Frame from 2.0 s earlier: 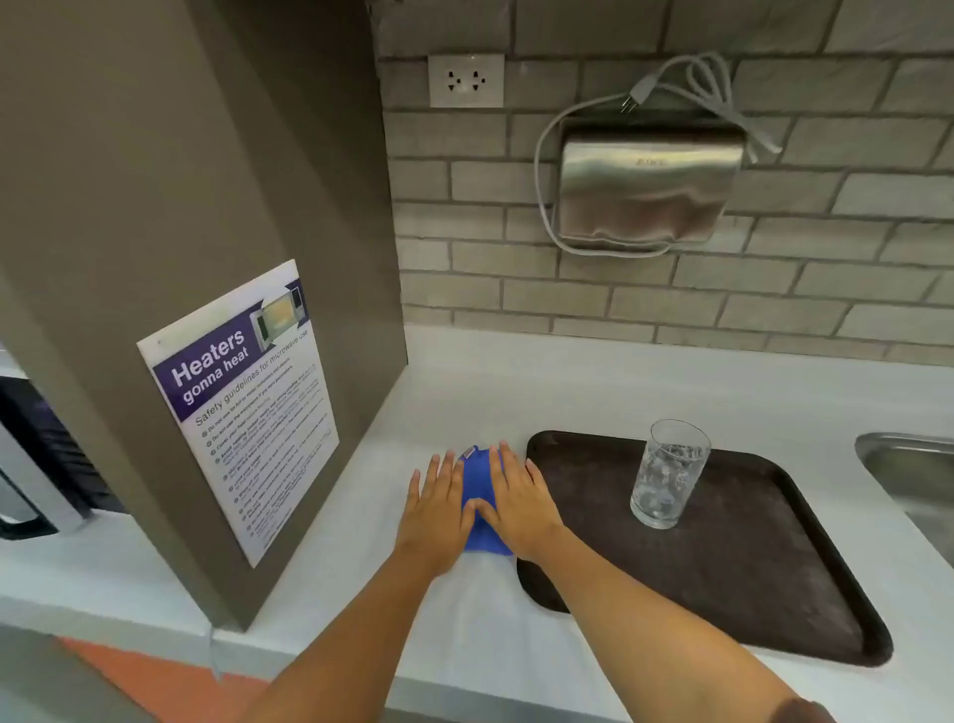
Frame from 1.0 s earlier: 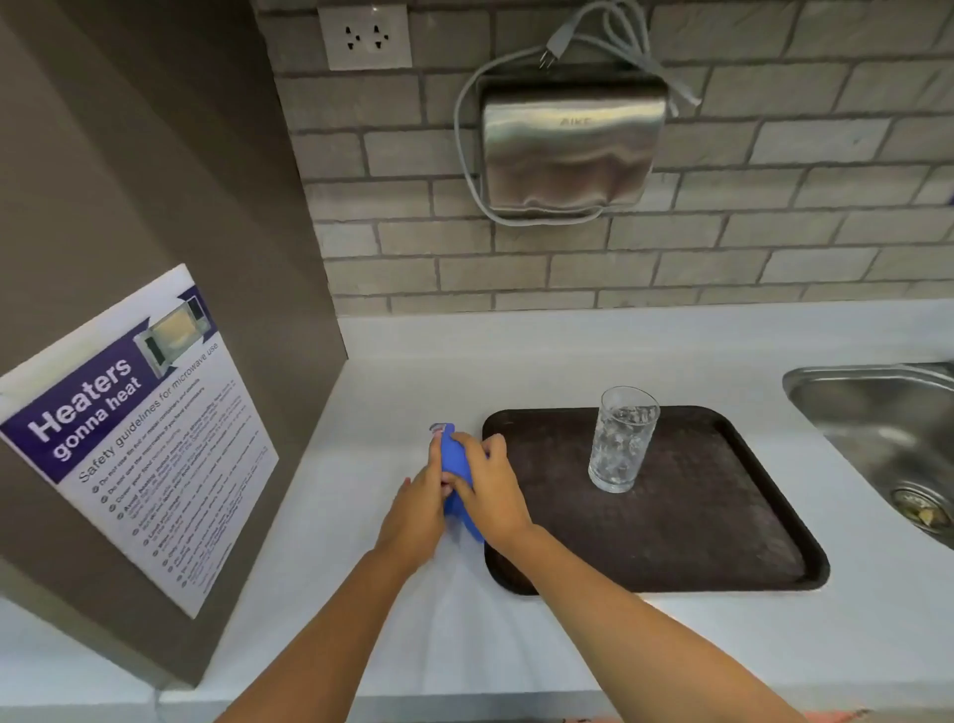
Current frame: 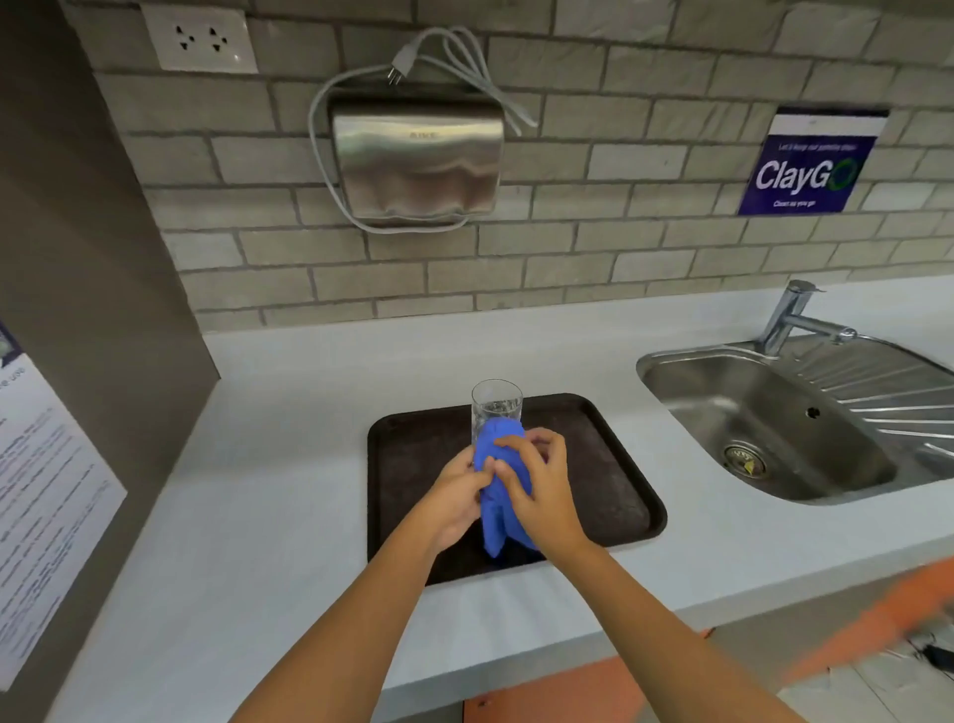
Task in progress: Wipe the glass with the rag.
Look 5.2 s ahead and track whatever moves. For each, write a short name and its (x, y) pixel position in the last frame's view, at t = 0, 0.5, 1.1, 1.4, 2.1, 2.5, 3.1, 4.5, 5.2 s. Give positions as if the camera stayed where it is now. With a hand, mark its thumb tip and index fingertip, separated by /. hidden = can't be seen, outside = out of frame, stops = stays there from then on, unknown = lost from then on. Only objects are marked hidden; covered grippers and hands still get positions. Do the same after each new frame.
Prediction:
blue rag: (504, 484) (520, 473) (505, 445) (486, 435) (489, 437) (497, 412) (518, 421) (515, 428) (526, 427)
clear drinking glass: (496, 417) (496, 417) (482, 427) (458, 422) (467, 406) (473, 407) (491, 402) stops
left hand: (499, 464)/(511, 448) (499, 463)/(464, 416) (486, 418)/(484, 422) (456, 409)/(473, 413) (461, 395)/(481, 399) (461, 385)/(485, 392) (483, 369)/(507, 378) (485, 381)/(455, 358) (487, 380)/(461, 355)
right hand: (499, 460)/(496, 443) (511, 452)/(522, 438) (480, 422)/(482, 405) (454, 413)/(465, 389) (479, 419)/(472, 389) (501, 395)/(475, 357) (497, 401)/(504, 359) (501, 399)/(501, 359) (514, 375)/(514, 340)

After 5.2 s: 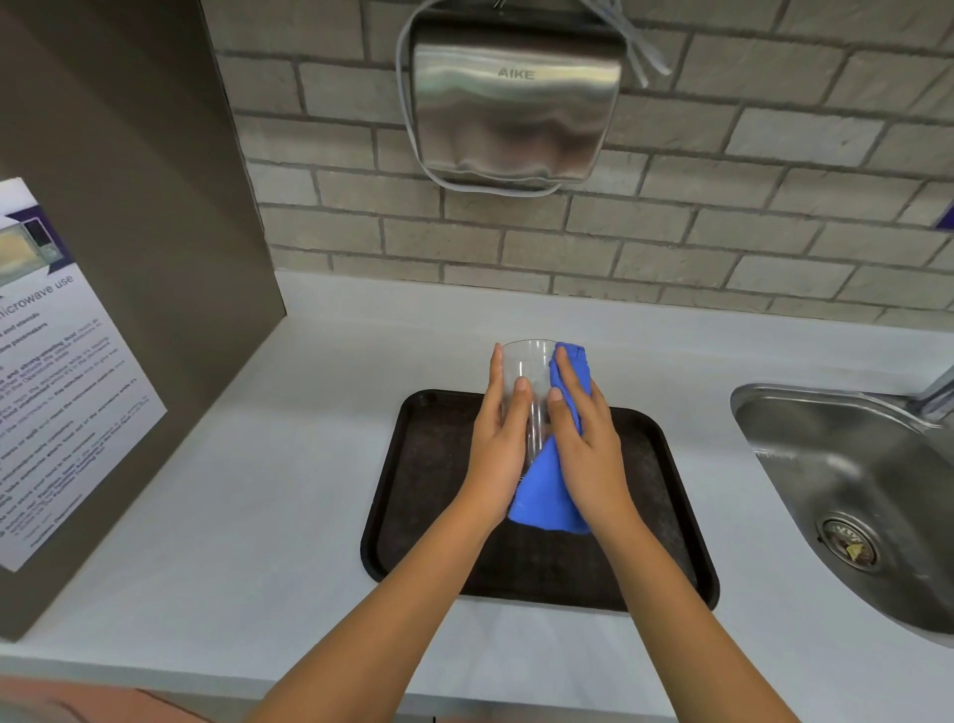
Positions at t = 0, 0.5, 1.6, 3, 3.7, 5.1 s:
blue rag: (555, 455) (560, 467) (557, 437) (546, 468) (541, 447) (538, 438)
clear drinking glass: (528, 407) (531, 400) (527, 428) (519, 377) (520, 398) (514, 399)
left hand: (526, 385)/(504, 348) (511, 365)/(498, 334) (527, 388)/(546, 389) (516, 354)/(502, 348) (520, 363)/(548, 384) (523, 368)/(539, 387)
right hand: (556, 388)/(566, 345) (557, 387)/(568, 348) (553, 380)/(557, 335) (560, 398)/(556, 371) (531, 407)/(537, 362) (537, 395)/(541, 359)

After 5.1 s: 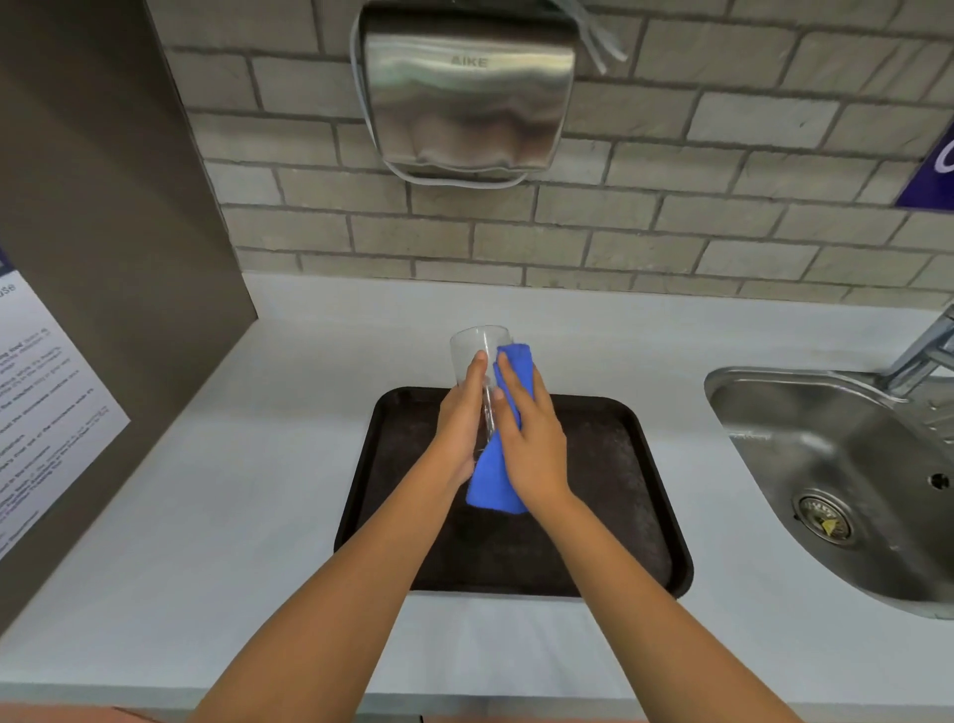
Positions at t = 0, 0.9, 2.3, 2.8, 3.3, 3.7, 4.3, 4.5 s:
blue rag: (507, 429) (531, 450) (533, 449) (510, 434) (527, 450) (506, 429) (525, 434) (523, 459)
clear drinking glass: (483, 392) (508, 376) (510, 378) (503, 395) (508, 399) (490, 397) (490, 393) (493, 379)
left hand: (490, 360)/(509, 379) (489, 337)/(509, 364) (489, 348)/(514, 370) (503, 384)/(506, 378) (481, 371)/(493, 378) (500, 373)/(511, 377) (463, 347)/(518, 362) (454, 334)/(506, 351)
right hand: (504, 386)/(507, 350) (539, 381)/(503, 397) (538, 384)/(508, 398) (502, 402)/(510, 358) (534, 374)/(532, 356) (503, 390)/(508, 341) (529, 361)/(517, 348) (530, 387)/(511, 377)

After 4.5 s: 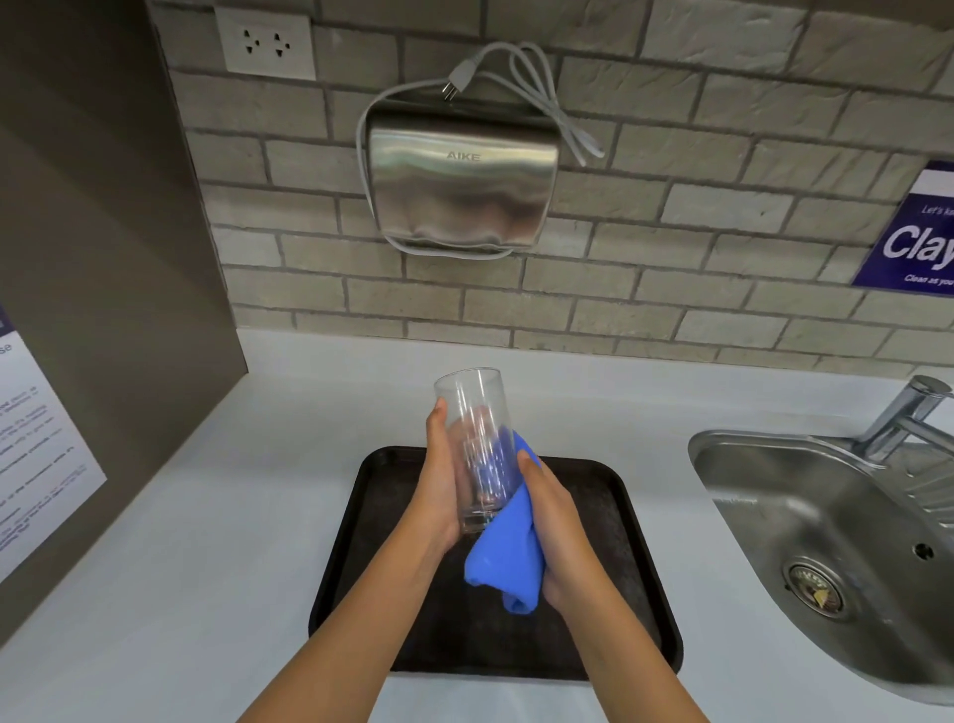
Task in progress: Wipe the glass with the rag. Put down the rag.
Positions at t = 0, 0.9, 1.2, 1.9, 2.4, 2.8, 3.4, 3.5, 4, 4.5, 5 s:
blue rag: (507, 529) (519, 473) (511, 520) (520, 542) (517, 596) (493, 556) (289, 544) (274, 546) (277, 546) (287, 548) (289, 542)
clear drinking glass: (479, 447) (490, 452) (503, 442) (491, 448) (496, 488) (502, 487) (504, 501) stops
left hand: (442, 401)/(492, 417) (477, 435)/(519, 443) (484, 428)/(496, 428) (506, 457)/(502, 446) (516, 519)/(486, 474) (494, 495)/(500, 518) (293, 501)/(298, 480) (270, 506)/(275, 485) (256, 518)/(247, 486) (263, 525)/(281, 509) (280, 503)/(278, 483)
right hand: (515, 456)/(496, 444) (527, 407)/(514, 395) (534, 447)/(509, 450) (536, 480)/(502, 493) (522, 530)/(520, 518) (483, 531)/(499, 487) (324, 501)/(301, 457) (306, 511)/(281, 472) (312, 520)/(290, 502) (305, 517)/(306, 497) (283, 528)/(304, 485)

